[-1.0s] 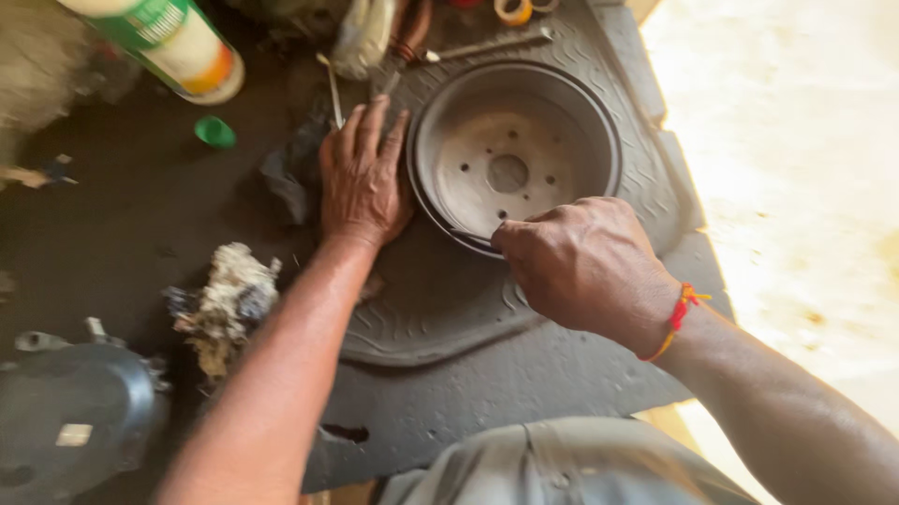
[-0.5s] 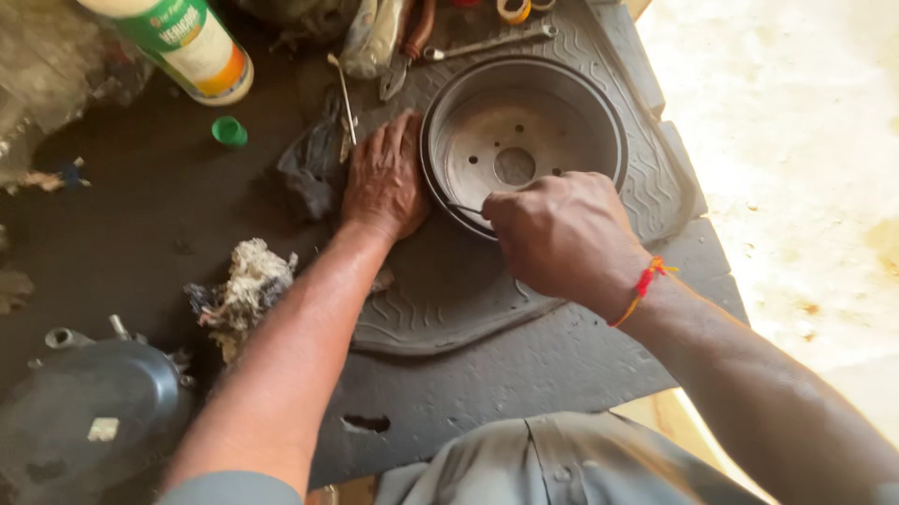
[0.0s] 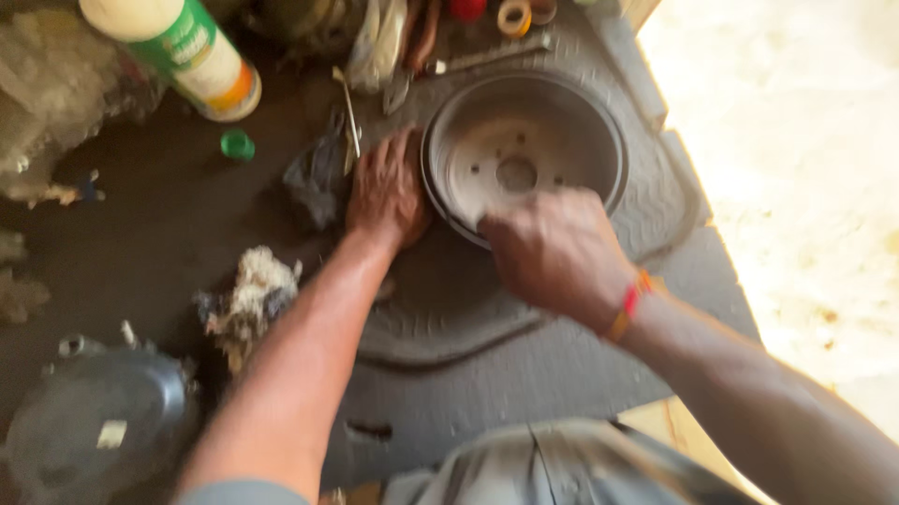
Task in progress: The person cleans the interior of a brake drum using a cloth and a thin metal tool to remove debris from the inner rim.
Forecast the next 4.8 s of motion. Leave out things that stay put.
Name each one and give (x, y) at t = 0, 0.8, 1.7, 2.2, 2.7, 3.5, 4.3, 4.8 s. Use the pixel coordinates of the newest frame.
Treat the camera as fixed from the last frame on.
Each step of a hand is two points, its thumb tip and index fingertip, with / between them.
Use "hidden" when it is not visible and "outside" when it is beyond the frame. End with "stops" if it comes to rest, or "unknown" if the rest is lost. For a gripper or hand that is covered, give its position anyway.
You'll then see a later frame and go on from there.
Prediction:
thin metal scraping tool: (475, 231) (461, 234) (441, 228) (434, 208) (457, 229) (493, 263) (558, 264) (542, 260)
left hand: (414, 172)/(412, 125) (408, 177)/(412, 127) (409, 168)/(411, 122) (432, 177)/(421, 118) (429, 184)/(421, 125) (449, 100)/(437, 77) (414, 166)/(407, 153) (417, 169)/(405, 149)
right hand: (508, 240)/(506, 244) (484, 258)/(486, 252) (462, 256)/(462, 250) (457, 249)/(455, 241) (439, 235)/(445, 235) (528, 296)/(508, 274) (615, 270)/(574, 259) (569, 264)/(543, 259)

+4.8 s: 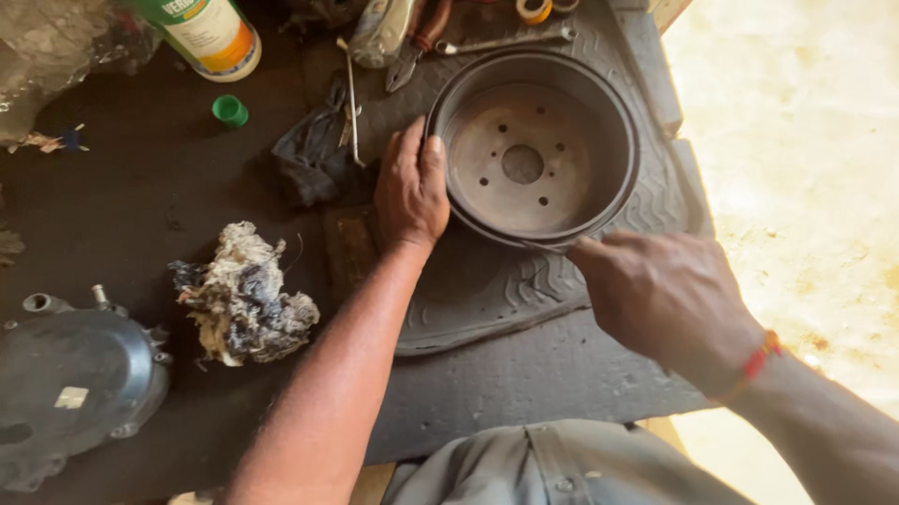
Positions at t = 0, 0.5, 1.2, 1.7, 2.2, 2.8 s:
thin metal scraping tool: (555, 248) (547, 237) (508, 228) (492, 225) (468, 213) hidden
left hand: (433, 139)/(423, 118) (438, 135)/(425, 113) (432, 136)/(422, 115) (428, 130)/(420, 108) (425, 133)/(424, 111) (428, 165)/(437, 123)
right hand: (583, 256)/(556, 248) (578, 233)/(553, 232) (557, 238)/(540, 234) (527, 250)/(523, 241) (501, 238)/(498, 235) (454, 178)/(463, 181)

